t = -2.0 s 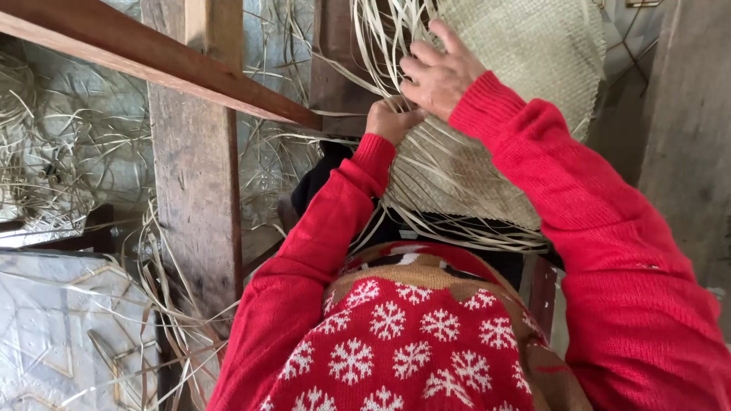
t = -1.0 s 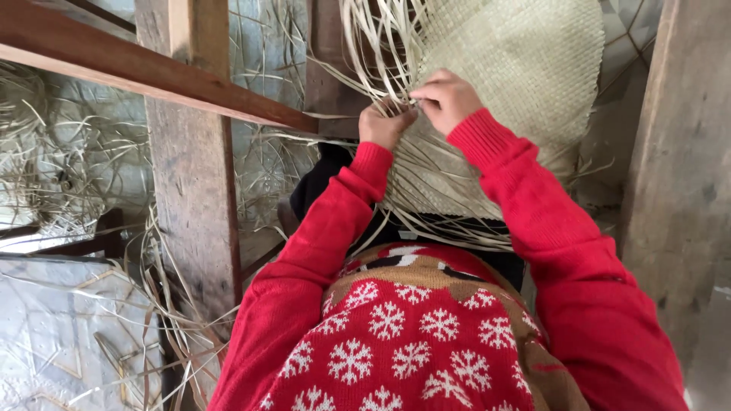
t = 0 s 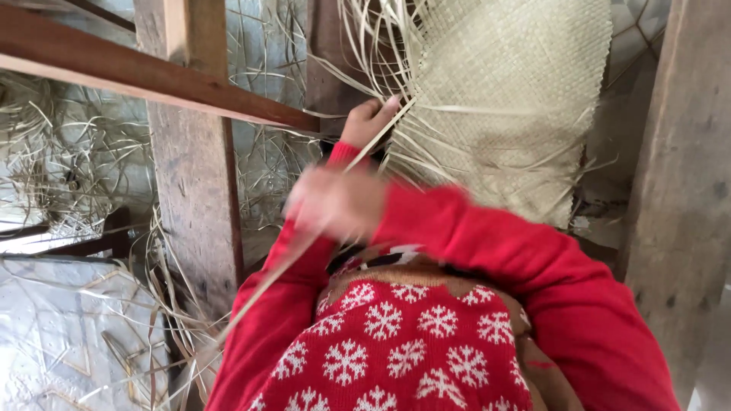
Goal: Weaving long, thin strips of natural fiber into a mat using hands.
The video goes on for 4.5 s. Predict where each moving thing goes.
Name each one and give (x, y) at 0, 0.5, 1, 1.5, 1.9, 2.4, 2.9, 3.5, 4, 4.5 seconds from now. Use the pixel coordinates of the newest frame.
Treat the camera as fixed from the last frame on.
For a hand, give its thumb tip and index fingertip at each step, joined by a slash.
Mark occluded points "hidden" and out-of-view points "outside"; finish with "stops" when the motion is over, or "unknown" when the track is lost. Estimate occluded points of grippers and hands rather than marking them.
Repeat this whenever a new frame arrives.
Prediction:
woven fiber mat with loose strips: (503, 100) (501, 103) (504, 113) (511, 108) (512, 111) (513, 114) (507, 104) (505, 95) (510, 100) (507, 126)
left hand: (398, 106)/(393, 118) (389, 137)/(384, 141) (370, 235)/(367, 192) (388, 130)/(379, 136) (387, 138)/(374, 146) (327, 210)/(311, 215) (388, 128)/(379, 122) (426, 110)/(419, 116) (471, 159)/(461, 125) (464, 204)/(488, 198)
right hand: (302, 198)/(282, 206) (420, 88)/(445, 52) (424, 88)/(445, 51) (424, 90)/(448, 56) (424, 89)/(448, 55) (427, 94)/(449, 59) (456, 97)/(456, 80) (442, 102)/(443, 107) (593, 15)/(592, 12) (469, 104)/(487, 65)

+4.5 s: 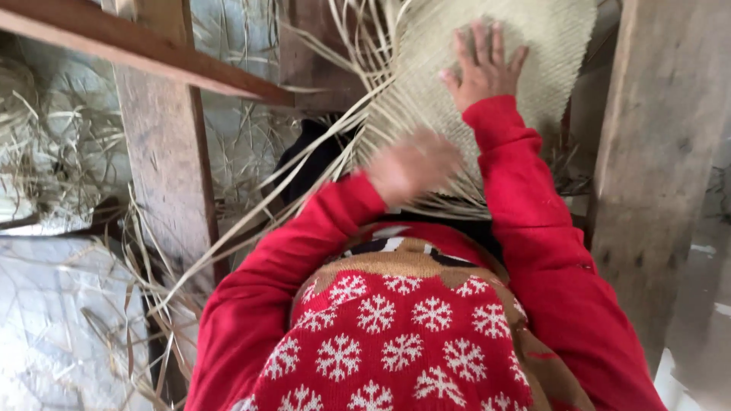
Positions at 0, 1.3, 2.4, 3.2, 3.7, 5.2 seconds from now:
woven fiber mat with loose strips: (480, 91) (470, 118) (473, 107) (478, 87) (479, 81) (474, 81)
left hand: (440, 172)/(462, 164) (342, 206)/(307, 145) (363, 119)/(353, 135) (351, 132)/(346, 144) (361, 117)/(347, 117) (362, 120)/(364, 121)
right hand: (442, 72)/(459, 31) (430, 101)/(451, 63) (424, 110)/(445, 72) (390, 79)/(428, 27) (388, 80)/(427, 24) (386, 76)/(424, 29)

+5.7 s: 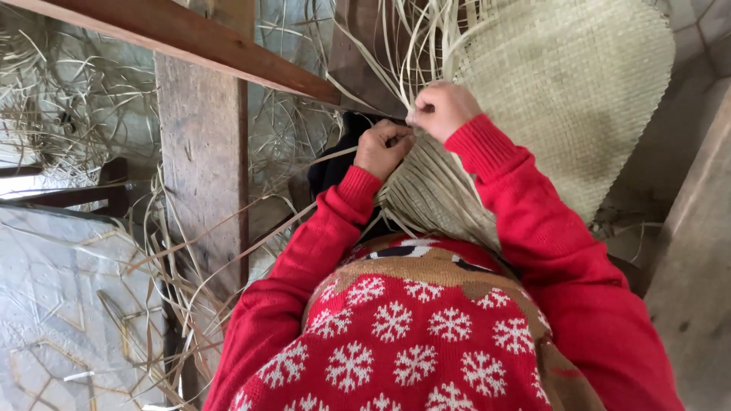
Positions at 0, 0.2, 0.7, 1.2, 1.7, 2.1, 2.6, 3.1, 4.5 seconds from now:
left hand: (411, 139)/(414, 133) (414, 137)/(415, 131) (413, 139)/(412, 135) (411, 135)/(415, 134) (416, 134)/(420, 130) (415, 130)/(410, 130) (417, 131)/(416, 127) (416, 123)/(416, 121) (424, 119)/(428, 115)
right hand: (413, 120)/(418, 115) (411, 112)/(427, 104) (412, 125)/(421, 116) (428, 176)/(437, 172) (423, 156)/(431, 151) (421, 154)/(428, 153) (423, 114)/(423, 118) (420, 104)/(420, 101) (474, 84)/(476, 94)

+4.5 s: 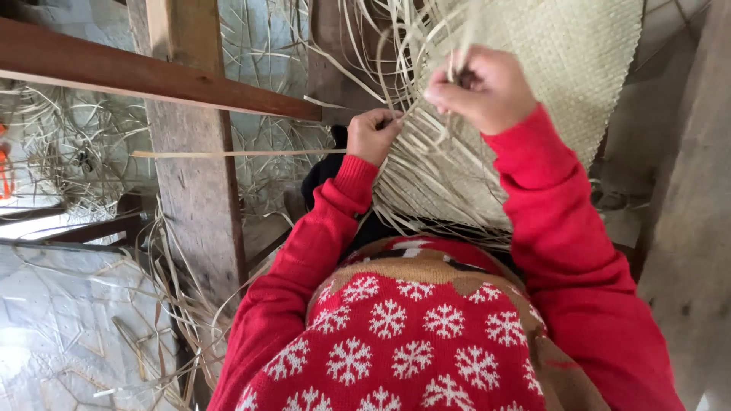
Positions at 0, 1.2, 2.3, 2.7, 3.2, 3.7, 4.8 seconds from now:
woven fiber mat with loose strips: (512, 105) (512, 93) (512, 86) (512, 83) (513, 81) (514, 85) (509, 76)
left hand: (401, 123)/(403, 119) (404, 117)/(401, 124) (409, 110)/(407, 114) (411, 103)/(405, 115) (412, 100)/(411, 98) (412, 99)/(410, 105) (410, 91)/(411, 94)
right hand: (431, 84)/(435, 94) (399, 77)/(405, 82) (406, 68)/(415, 70) (413, 84)/(410, 81) (424, 46)/(426, 51) (451, 67)/(458, 64) (412, 71)/(417, 72)

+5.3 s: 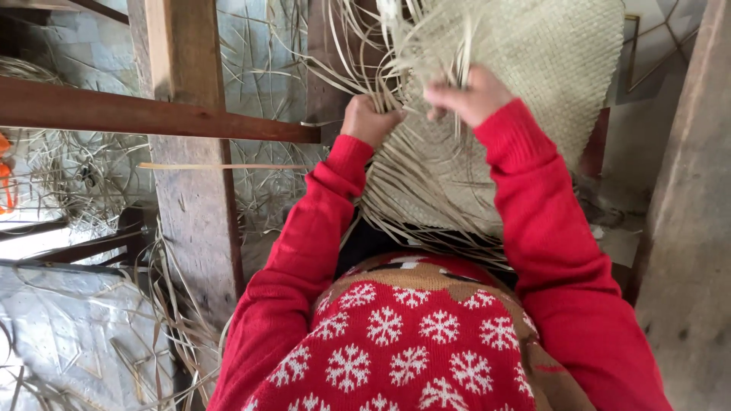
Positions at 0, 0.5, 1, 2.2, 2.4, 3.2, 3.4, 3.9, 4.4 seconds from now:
woven fiber mat with loose strips: (503, 100) (503, 112) (502, 118) (505, 134) (505, 132) (508, 125) (507, 125) (506, 132) (503, 134)
left hand: (404, 114)/(399, 120) (405, 120)/(400, 123) (330, 34)/(330, 32) (475, 192)/(469, 139) (461, 173)/(466, 147) (394, 153)/(392, 151) (389, 155)/(390, 153) (379, 169)/(378, 167) (332, 211)/(332, 207)
right hand: (419, 92)/(415, 68) (412, 139)/(408, 124) (448, 176)/(448, 171) (592, 209)/(644, 156) (543, 219)/(548, 163) (410, 156)/(410, 139) (408, 160)/(409, 144) (411, 157)/(409, 143) (415, 158)/(409, 144)

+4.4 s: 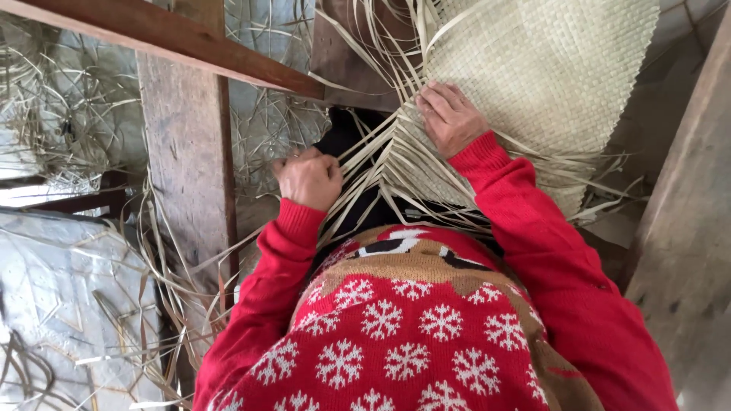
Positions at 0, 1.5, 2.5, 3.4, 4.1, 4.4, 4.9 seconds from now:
woven fiber mat with loose strips: (520, 94) (514, 83) (516, 54) (524, 65) (531, 83) (530, 89) (537, 87)
left hand: (333, 169)/(333, 165) (395, 114)/(388, 113) (435, 127)/(432, 89) (409, 91)/(397, 80) (386, 126)/(375, 148) (280, 217)/(281, 207) (401, 110)/(389, 96)
right hand: (424, 116)/(420, 100) (411, 110)/(413, 102) (407, 70)/(414, 62) (460, 61)/(451, 39) (437, 62)/(452, 29) (441, 58)/(454, 22) (443, 61)/(458, 21)

